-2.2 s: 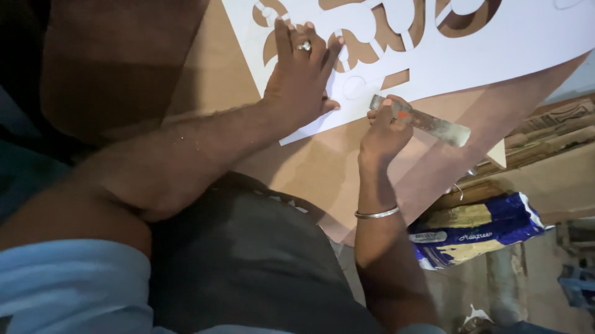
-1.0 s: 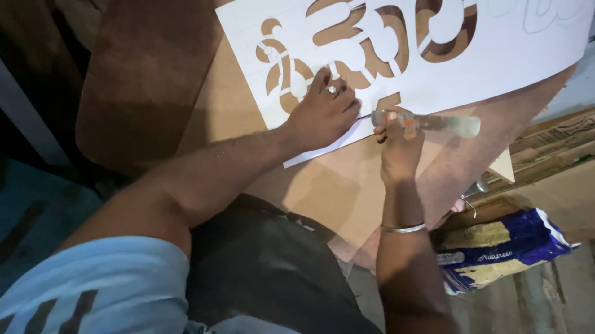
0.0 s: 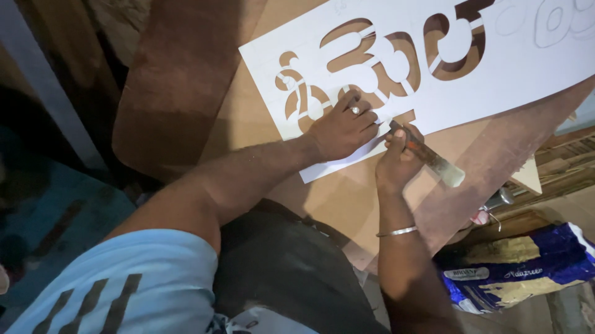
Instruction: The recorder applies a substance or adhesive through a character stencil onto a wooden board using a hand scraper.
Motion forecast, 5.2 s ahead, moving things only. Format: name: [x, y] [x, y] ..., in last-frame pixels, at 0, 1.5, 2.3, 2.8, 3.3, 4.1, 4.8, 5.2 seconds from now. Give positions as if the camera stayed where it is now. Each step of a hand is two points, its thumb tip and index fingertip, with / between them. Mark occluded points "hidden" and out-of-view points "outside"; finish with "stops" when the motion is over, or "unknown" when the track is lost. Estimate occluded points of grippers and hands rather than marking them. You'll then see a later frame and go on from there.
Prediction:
white paper lettering stencil: [425, 72] [425, 72] [425, 72] [425, 72] [425, 72] [425, 72] [427, 75] [448, 79]
flat metal scraper blade: [427, 154] [412, 163] [425, 188] [411, 177] [415, 187] [419, 178] [439, 169] [443, 162]
left hand: [369, 134]/[371, 128] [357, 175]/[358, 168] [331, 195]/[338, 177] [335, 200]/[343, 177] [334, 200]/[345, 177] [335, 209]/[347, 183] [331, 211]/[344, 188] [334, 199]/[345, 180]
right hand: [400, 132]/[405, 126] [405, 135]/[409, 123] [416, 169]/[402, 159] [403, 164]/[384, 153] [406, 170]/[388, 160] [410, 165]/[394, 157] [428, 156]/[413, 148] [430, 150]/[420, 135]

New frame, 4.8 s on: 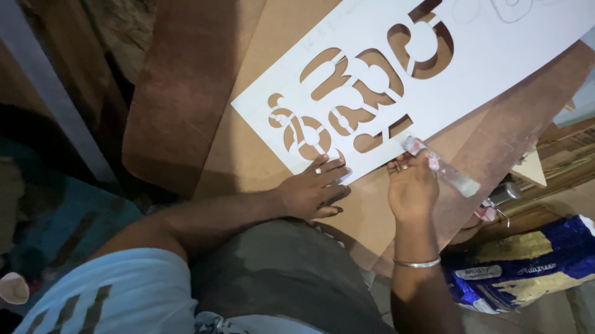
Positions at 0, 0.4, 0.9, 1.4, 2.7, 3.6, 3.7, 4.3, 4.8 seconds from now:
white paper lettering stencil: [408, 78] [417, 82] [417, 88] [414, 93] [413, 93] [415, 91] [417, 90] [415, 86] [417, 94]
flat metal scraper blade: [441, 166] [443, 159] [435, 163] [430, 165] [430, 167] [436, 165] [437, 164] [437, 159] [459, 153]
left hand: [334, 214]/[345, 190] [336, 202]/[346, 182] [356, 167]/[369, 148] [365, 153]/[379, 131] [352, 179]/[355, 154] [345, 179]/[358, 149] [340, 172]/[358, 149] [356, 153]/[378, 146] [359, 161]/[384, 141]
right hand: [428, 153]/[413, 146] [429, 147]/[418, 133] [425, 150]/[410, 133] [420, 152]/[407, 136] [423, 152]/[408, 140] [427, 149]/[415, 135] [429, 147]/[416, 132] [429, 144]/[415, 131] [441, 149]/[440, 140]

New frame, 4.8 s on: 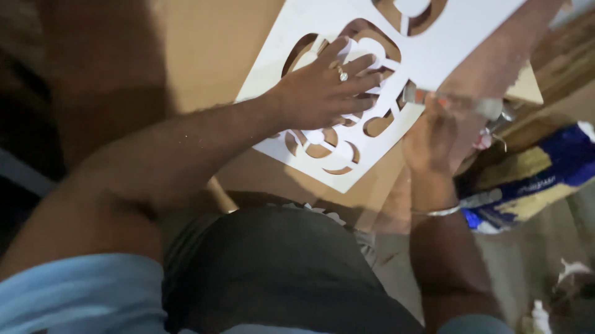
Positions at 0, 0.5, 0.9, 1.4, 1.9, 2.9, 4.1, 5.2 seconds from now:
white paper lettering stencil: [402, 41] [358, 62] [342, 89] [338, 65] stops
flat metal scraper blade: [453, 102] [447, 54] [488, 123] [448, 136] [446, 134] [448, 132] stops
left hand: [347, 127]/[371, 101] [356, 127]/[385, 96] [366, 124]/[388, 90] [369, 131]/[390, 91] stops
right hand: [434, 100]/[432, 90] [451, 68]/[442, 63] [444, 94]/[452, 97] [414, 112]/[415, 108] [414, 111]/[414, 104] [413, 109]/[416, 102] [409, 107]/[401, 101] [410, 107]/[401, 100]

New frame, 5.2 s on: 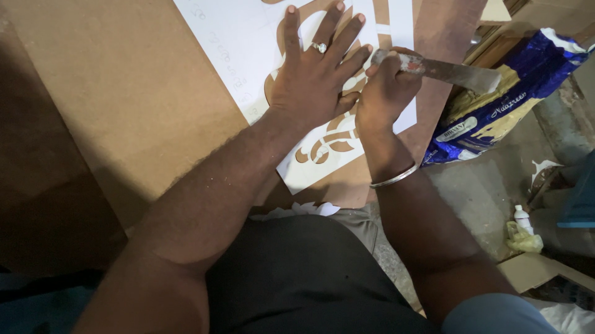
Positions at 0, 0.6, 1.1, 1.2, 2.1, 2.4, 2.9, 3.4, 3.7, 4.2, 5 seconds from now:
white paper lettering stencil: [307, 35] [307, 35] [307, 35] [307, 35] [307, 35] [307, 35] [307, 35] [307, 35] [305, 29] [328, 33] [321, 51]
flat metal scraper blade: [438, 71] [437, 69] [437, 70] [437, 71] [433, 70] [432, 70] [431, 69] [429, 70] [430, 70] [440, 80] [424, 83]
left hand: [356, 99]/[366, 43] [356, 98]/[367, 43] [356, 98]/[366, 44] [357, 96]/[365, 44] [354, 95]/[365, 44] [354, 95]/[365, 43] [353, 95]/[364, 43] [352, 96]/[364, 45] [353, 94]/[364, 48] [338, 98]/[359, 61] [353, 95]/[370, 52]
right hand: [393, 59]/[382, 53] [393, 59]/[381, 55] [391, 60]/[380, 57] [391, 60]/[380, 57] [389, 64]/[382, 58] [387, 64]/[381, 58] [384, 65]/[380, 60] [381, 69]/[381, 62] [383, 72]/[382, 65] [392, 82]/[388, 76] [380, 79]/[377, 72]

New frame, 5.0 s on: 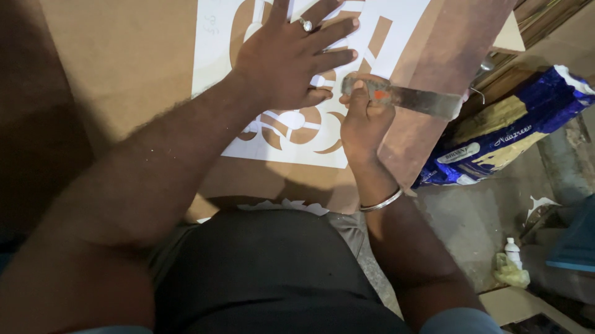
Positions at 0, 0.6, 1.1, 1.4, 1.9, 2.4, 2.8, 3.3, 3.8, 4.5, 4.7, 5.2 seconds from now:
white paper lettering stencil: [311, 42] [311, 42] [311, 42] [311, 42] [311, 42] [311, 30] outside [397, 4] [386, 12] stops
flat metal scraper blade: [403, 96] [403, 93] [401, 91] [399, 92] [392, 95] [391, 92] [396, 85] [407, 51] [406, 52] [406, 51] stops
left hand: [327, 95]/[349, 53] [324, 95]/[347, 52] [323, 95]/[346, 51] [321, 94]/[346, 50] [323, 95]/[345, 50] [312, 109]/[345, 52] [289, 57]/[333, 6] [314, 74]/[303, 11] [314, 77]/[313, 0] [315, 75]/outside [315, 74]/outside [316, 70]/outside
right hand: [359, 85]/[358, 78] [358, 83]/[355, 78] [355, 84]/[352, 80] [353, 88]/[350, 83] [351, 90]/[347, 88] [348, 92]/[346, 87] [345, 86]/[345, 76] [351, 56]/[347, 51] [356, 55]/[350, 50] [352, 52]/[348, 49] stops

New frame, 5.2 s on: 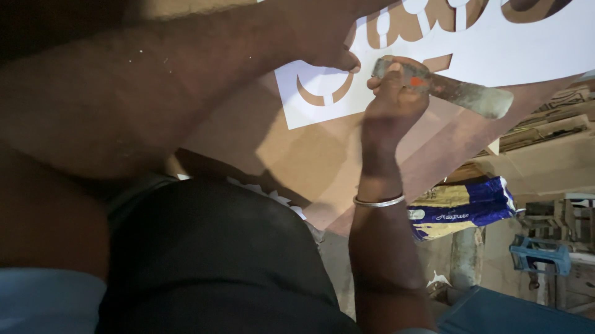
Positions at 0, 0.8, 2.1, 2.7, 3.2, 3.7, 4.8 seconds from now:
white paper lettering stencil: [460, 39] [460, 39] [460, 39] [460, 39] [460, 39] [460, 39] [483, 16]
flat metal scraper blade: [443, 87] [443, 84] [453, 67] [452, 61] [449, 64] [472, 112] [450, 143]
left hand: [350, 70]/outside [352, 70]/[384, 1] [361, 58]/[346, 39] [361, 56]/[342, 40] unknown
right hand: [396, 66]/[392, 63] [395, 64]/[390, 61] [397, 61]/[387, 65] [395, 63]/[390, 62] [398, 69]/[394, 69] [427, 83]/[432, 67] [450, 125]/[438, 101]

